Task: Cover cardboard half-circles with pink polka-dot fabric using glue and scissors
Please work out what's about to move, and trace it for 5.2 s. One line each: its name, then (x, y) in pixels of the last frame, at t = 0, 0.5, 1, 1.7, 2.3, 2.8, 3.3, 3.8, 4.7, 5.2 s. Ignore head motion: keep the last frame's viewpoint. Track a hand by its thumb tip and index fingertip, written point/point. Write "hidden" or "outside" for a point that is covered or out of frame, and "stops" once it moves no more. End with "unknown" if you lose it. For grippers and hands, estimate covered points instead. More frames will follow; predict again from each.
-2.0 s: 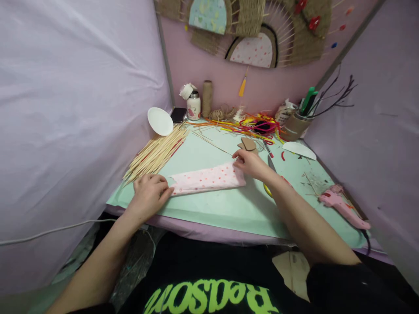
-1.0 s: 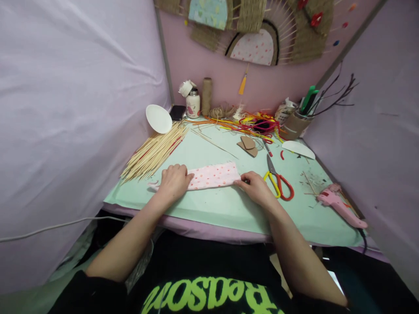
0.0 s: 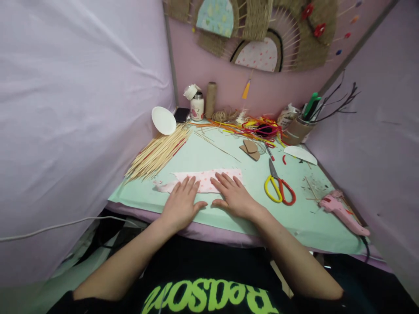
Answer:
pink polka-dot fabric strip: (205, 181) (186, 179) (186, 179) (186, 179) (186, 179) (186, 179) (186, 179) (186, 179) (186, 179) (193, 180)
brown cardboard half-circle: (251, 146) (251, 145) (232, 155) (200, 183) (200, 183) (200, 185) (217, 180) (224, 183) (227, 181) (229, 180)
left hand: (206, 203)/(201, 183) (202, 203)/(197, 181) (203, 203)/(198, 182) (192, 208)/(184, 185) (192, 210)/(185, 186) (192, 210)/(184, 186) (191, 209)/(185, 186) (191, 208)/(186, 186) (227, 206)/(222, 184) (227, 187)/(224, 179)
right hand: (211, 202)/(210, 180) (249, 143)/(258, 140) (234, 163)/(237, 145) (205, 191)/(201, 172) (206, 191)/(203, 174) (208, 191)/(204, 173) (222, 186)/(219, 167) (229, 188)/(225, 170) (241, 200)/(236, 193) (249, 196)/(245, 197)

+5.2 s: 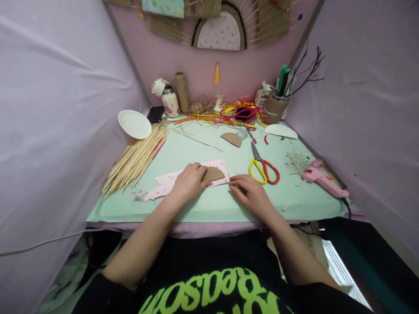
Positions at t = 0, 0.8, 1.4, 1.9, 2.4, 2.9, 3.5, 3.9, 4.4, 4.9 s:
pink polka-dot fabric strip: (174, 181) (177, 181) (197, 163) (194, 158) (198, 182) (199, 184) (197, 183) stops
brown cardboard half-circle: (212, 174) (212, 172) (196, 152) (193, 139) (184, 153) (169, 179) stops
left hand: (210, 181)/(207, 173) (212, 183)/(208, 172) (194, 164)/(195, 172) (190, 155)/(191, 162) (194, 156)/(196, 157) (195, 151)/(191, 146) (193, 147)/(188, 148) (190, 146)/(185, 148) (185, 144)/(181, 146) (188, 145)/(186, 149)
right hand: (232, 186)/(229, 188) (219, 157)/(221, 155) (214, 156)/(214, 151) (212, 150)/(218, 151) (203, 136)/(209, 135) (201, 146)/(205, 143) (195, 151)/(202, 138) (196, 147)/(199, 149) (196, 150)/(194, 154) (199, 146)/(199, 148)

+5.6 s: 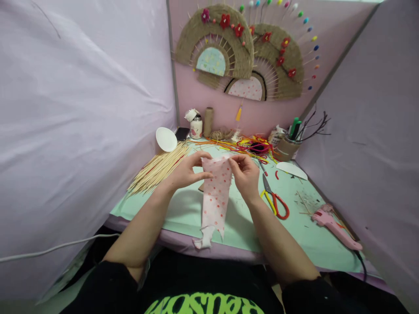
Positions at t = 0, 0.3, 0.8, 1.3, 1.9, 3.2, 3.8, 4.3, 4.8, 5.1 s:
pink polka-dot fabric strip: (215, 197) (235, 190) (247, 176) (254, 193) (241, 197) (224, 200) (218, 203) (216, 203) stops
left hand: (213, 173)/(211, 160) (216, 163)/(214, 160) (234, 158)/(219, 161) (235, 162)/(215, 171) (241, 167)/(233, 170) (204, 209)/(209, 202) (196, 193)/(195, 191) (198, 192)/(195, 189) (195, 185)/(194, 186) (193, 187)/(193, 184)
right hand: (231, 160)/(231, 161) (243, 152)/(243, 153) (259, 143)/(259, 146) (261, 148)/(262, 152) (240, 156)/(242, 148) (217, 221)/(215, 207) (234, 203)/(234, 202) (235, 202)/(236, 204) (234, 194)/(238, 199) (235, 194)/(235, 192)

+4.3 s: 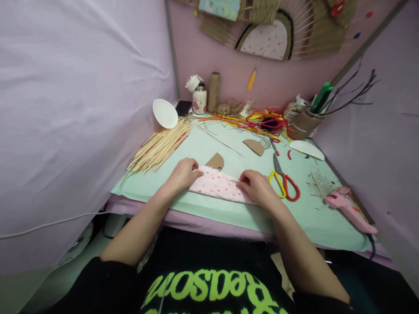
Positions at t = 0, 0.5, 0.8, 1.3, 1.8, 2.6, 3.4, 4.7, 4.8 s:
pink polka-dot fabric strip: (221, 185) (221, 182) (221, 181) (231, 182) (227, 187) stops
brown cardboard half-circle: (215, 161) (215, 161) (215, 161) (215, 161) (215, 161) (223, 153) (200, 185) (203, 182) (203, 182)
left hand: (200, 171)/(198, 169) (197, 165)/(196, 165) (196, 167)/(196, 163) (218, 216)/(214, 189) (214, 219)/(208, 189) (200, 189)/(199, 187) (199, 191)/(194, 174) (196, 196)/(195, 186) (195, 196)/(195, 187)
right hand: (240, 182)/(242, 184) (241, 174)/(244, 179) (241, 174)/(241, 172) (215, 211)/(214, 191) (242, 220)/(244, 194) (225, 153)/(227, 150) (206, 194)/(207, 189) (210, 187)/(207, 179) (210, 188)/(207, 180)

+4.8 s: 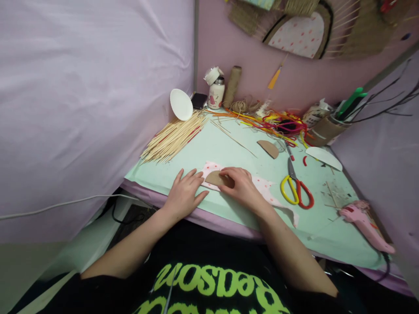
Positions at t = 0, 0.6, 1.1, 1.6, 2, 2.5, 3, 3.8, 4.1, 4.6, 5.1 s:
pink polka-dot fabric strip: (257, 185) (257, 185) (257, 185) (257, 185) (257, 185) (259, 185) (249, 174) (242, 174) stops
brown cardboard half-circle: (215, 178) (216, 178) (227, 181) stops
scissors with red and yellow handles: (294, 181) (294, 181) (294, 181) (294, 181) (294, 181) (294, 181) (295, 178) (309, 181) (296, 205) (291, 224) (281, 216)
left hand: (206, 191)/(206, 181) (201, 175)/(199, 158) (219, 184)/(231, 169) (220, 176)/(230, 171) (231, 192)/(236, 190) (225, 189)/(234, 190) (235, 191)/(234, 184) (236, 191)/(233, 184) (237, 191)/(234, 184) (237, 193)/(235, 183) (233, 192)/(240, 181)
right hand: (222, 184)/(219, 176) (223, 186)/(220, 178) (231, 188)/(232, 172) (246, 208)/(238, 199) (248, 209)/(241, 201) (270, 194)/(266, 196) (299, 173)/(297, 168) (314, 192)/(314, 191) (308, 223)/(300, 218) (316, 247)/(292, 237) (288, 221)/(287, 231)

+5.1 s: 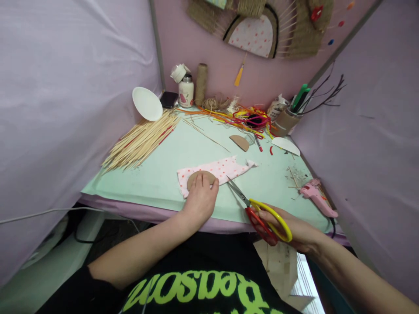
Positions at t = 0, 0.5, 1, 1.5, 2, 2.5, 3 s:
scissors with red and yellow handles: (250, 205) (245, 201) (239, 200) (239, 200) (238, 200) (234, 195) (236, 195)
right hand: (255, 209)/(256, 218) (245, 203)/(252, 214) (238, 201)/(246, 211) (237, 201)/(247, 211) (236, 201)/(247, 211) (230, 196)/(242, 206) (231, 200)/(244, 205)

